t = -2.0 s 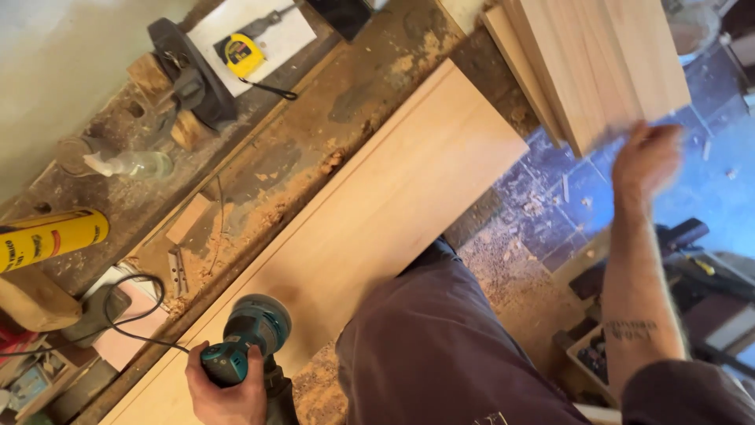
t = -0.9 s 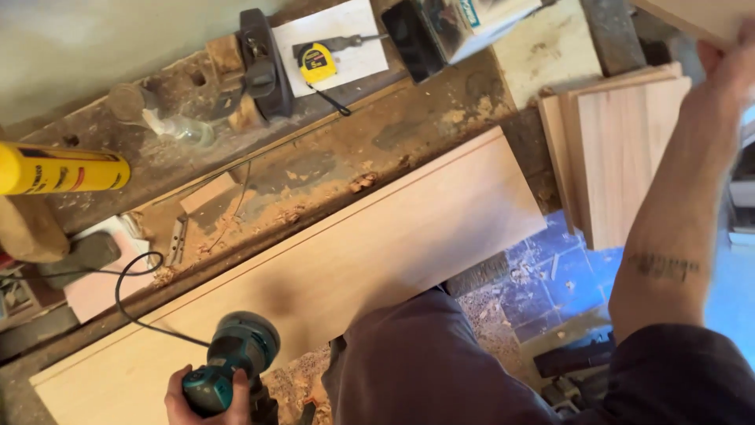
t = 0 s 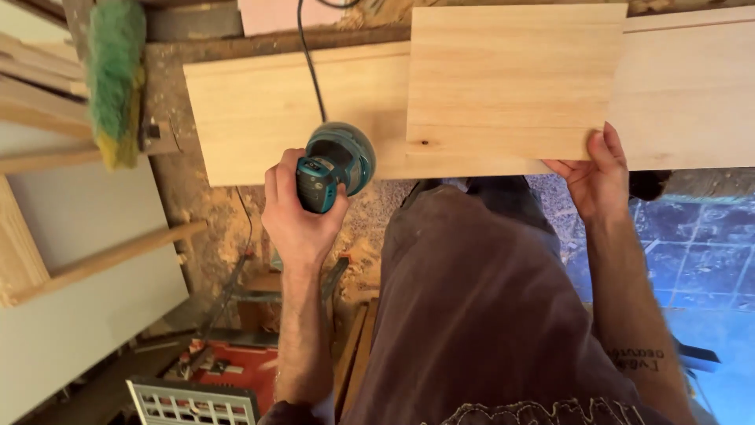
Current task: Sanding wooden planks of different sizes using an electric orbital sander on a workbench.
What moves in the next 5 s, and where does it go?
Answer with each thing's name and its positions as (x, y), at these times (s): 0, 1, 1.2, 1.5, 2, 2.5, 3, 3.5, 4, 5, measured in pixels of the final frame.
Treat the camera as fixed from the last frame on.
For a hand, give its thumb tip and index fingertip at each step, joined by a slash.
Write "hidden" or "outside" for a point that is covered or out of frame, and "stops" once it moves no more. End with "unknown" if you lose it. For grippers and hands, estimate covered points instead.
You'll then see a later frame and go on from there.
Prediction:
teal orbital sander: (330, 169) (435, 132) (438, 113) (440, 54) (446, 47) (436, 138) (441, 49) (446, 75) (432, 145) hidden
short wooden board with a knot: (514, 89) (491, 102) stops
left hand: (341, 189)/(302, 151) (447, 159)/(445, 107) (451, 144)/(444, 91) (456, 70)/(438, 14) (458, 64)/(445, 10) (448, 162)/(437, 124) (449, 54)/(431, 26) (459, 79)/(443, 46) (453, 171)/(448, 132) unknown
right hand: (593, 134)/(595, 126) (540, 102)/(572, 70) (548, 94)/(577, 64) (553, 93)/(582, 62) (554, 93)/(584, 61) (545, 100)/(583, 63) (547, 106)/(587, 71) (552, 102)/(587, 70) (554, 92)/(582, 60) (591, 96)/(613, 62)

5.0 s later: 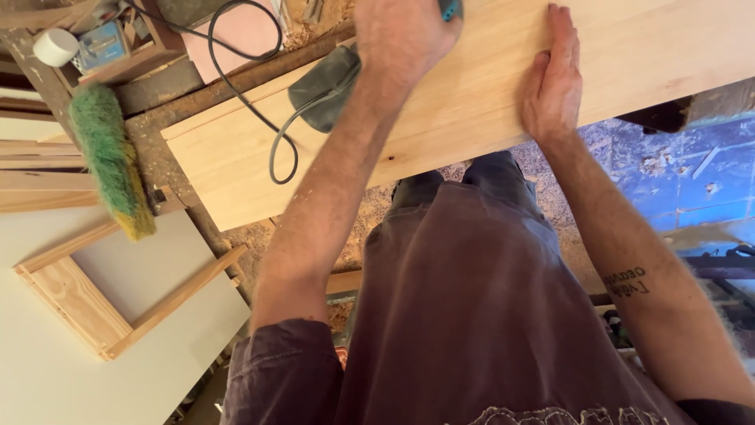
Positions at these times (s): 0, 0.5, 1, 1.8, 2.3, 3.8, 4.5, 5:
teal orbital sander: hidden hidden outside (363, 145) (349, 97) (375, 69) (379, 126) (391, 101)
right hand: (548, 54)/(562, 9) (587, 60)/(596, 18) (575, 79)/(593, 17) (520, 55)/(541, 9) (519, 56)/(539, 11) (526, 54)/(544, 13) (523, 50)/(540, 13) (519, 51)/(539, 9)

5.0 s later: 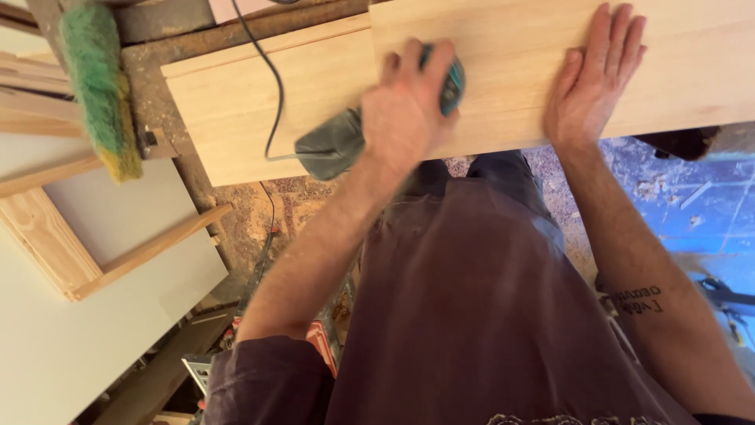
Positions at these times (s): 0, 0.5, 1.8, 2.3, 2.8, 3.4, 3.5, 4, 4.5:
teal orbital sander: (434, 80) hidden (461, 24) (502, 74) (427, 94) outside outside (619, 75) (529, 118)
right hand: (576, 51)/(606, 9) (586, 50)/(613, 10) outside (554, 1)/(513, 16) (415, 45)/(403, 49) outside outside (656, 17)/(627, 25) (565, 66)/(539, 65)

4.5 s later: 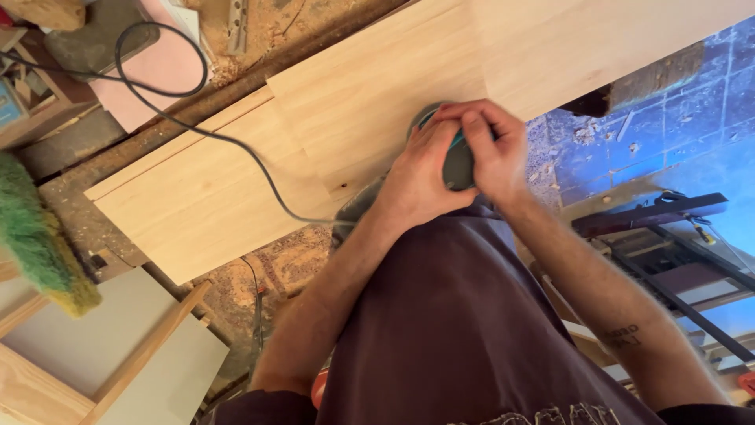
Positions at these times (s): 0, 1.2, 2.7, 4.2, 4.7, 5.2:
teal orbital sander: (453, 149) (521, 22) (483, 22) (436, 21) (447, 122) (399, 156)
left hand: (479, 189)/(464, 115) (548, 58)/outside (511, 55)/outside (468, 46)/(446, 7) (475, 158)/(452, 82) (436, 191)/(399, 121)

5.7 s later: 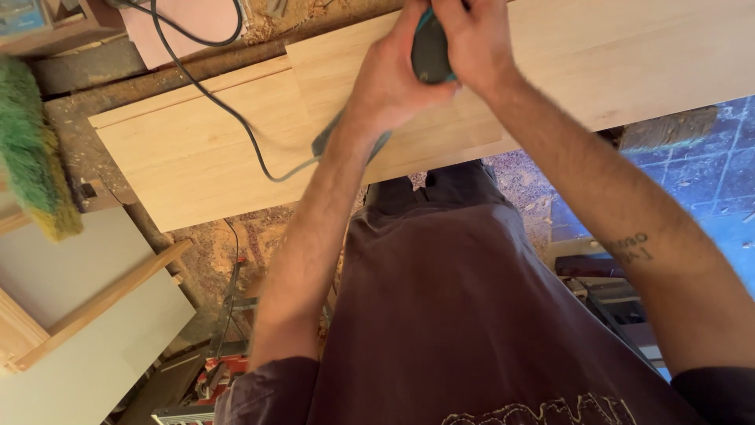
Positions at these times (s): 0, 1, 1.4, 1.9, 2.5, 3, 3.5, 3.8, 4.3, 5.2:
teal orbital sander: (429, 50) (369, 164) (326, 120) (381, 59) (354, 160) (293, 157) (339, 68) (407, 63) (389, 149) (300, 72)
left hand: (454, 85)/(439, 1) (403, 202)/(377, 132) (358, 151)/(319, 75) (408, 92)/(378, 21) (390, 196)/(363, 126) (320, 183)/(282, 115) (373, 95)/(333, 22) (436, 98)/(409, 20) (420, 181)/(401, 114) (338, 85)/(311, 50)
right hand: outside/(442, 23) (363, 123)/(342, 131) (314, 75)/(306, 91) (380, 5)/(393, 22) (346, 120)/(328, 128) (271, 116)/(264, 132) (342, 9)/(349, 22) (407, 6)/(412, 25) (387, 107)/(369, 114) (299, 63)/(293, 82)

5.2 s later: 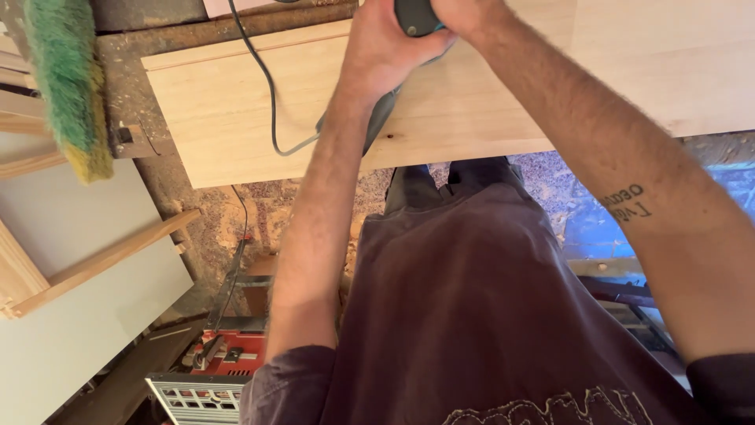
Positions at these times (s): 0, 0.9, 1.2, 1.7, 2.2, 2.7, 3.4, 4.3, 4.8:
teal orbital sander: (413, 17) (387, 140) (383, 132) (518, 122) (541, 129) (389, 150) (446, 126) (469, 134) (354, 129)
left hand: (451, 35)/outside (422, 174)/(390, 107) (414, 168)/(387, 102) (533, 173)/(538, 96) (552, 177)/(566, 111) (411, 189)/(401, 119) (458, 169)/(460, 91) (484, 176)/(489, 114) (375, 166)/(366, 99)
right hand: (415, 7)/(400, 29) (379, 95)/(367, 101) (378, 87)/(367, 95) (546, 75)/(520, 77) (578, 90)/(550, 100) (393, 114)/(378, 117) (460, 85)/(441, 89) (489, 95)/(470, 103) (353, 89)/(341, 94)

